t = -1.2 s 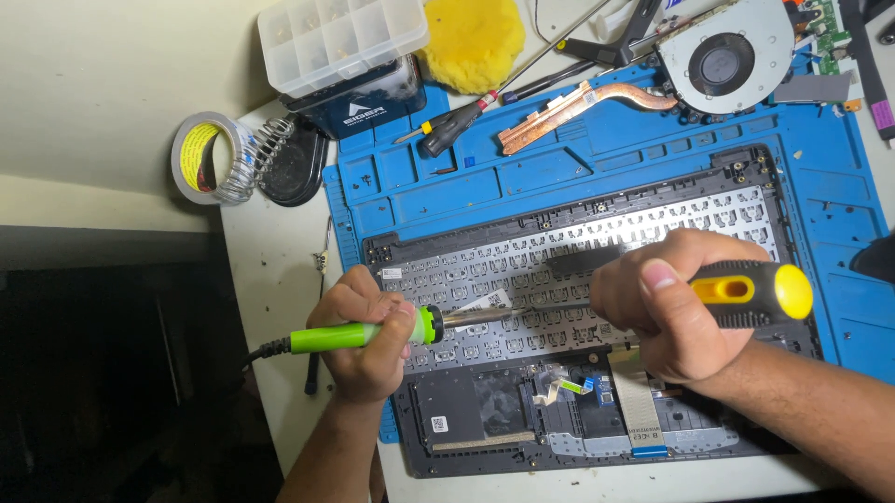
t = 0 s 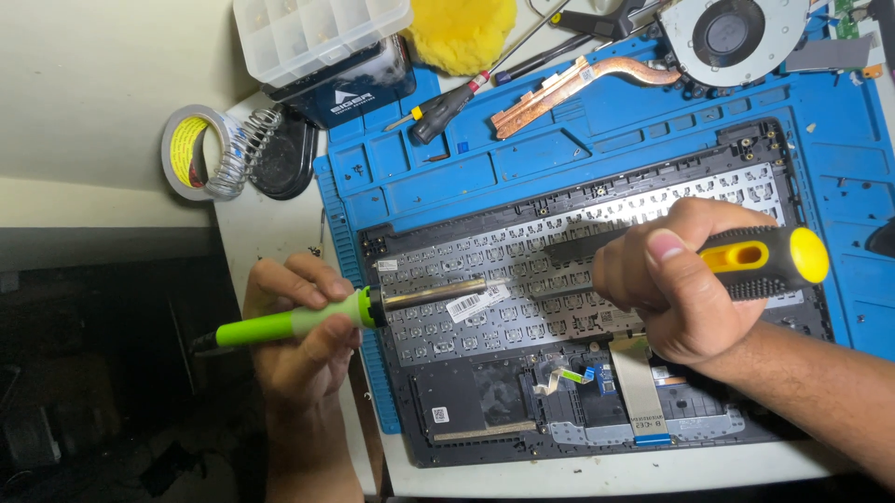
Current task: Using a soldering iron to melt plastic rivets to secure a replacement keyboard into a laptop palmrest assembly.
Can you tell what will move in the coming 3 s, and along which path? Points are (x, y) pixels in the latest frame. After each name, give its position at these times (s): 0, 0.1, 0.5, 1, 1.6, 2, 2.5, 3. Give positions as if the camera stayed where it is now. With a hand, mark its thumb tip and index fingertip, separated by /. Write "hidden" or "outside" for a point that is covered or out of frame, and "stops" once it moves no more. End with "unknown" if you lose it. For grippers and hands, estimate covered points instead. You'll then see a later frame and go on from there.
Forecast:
green soldering iron: (347, 312) (346, 321) (385, 321) stops
left hand: (339, 320)/(312, 307) (347, 344)/(309, 316) (378, 303)/(353, 317) (383, 296)/(365, 317) (379, 297)/(361, 319) stops

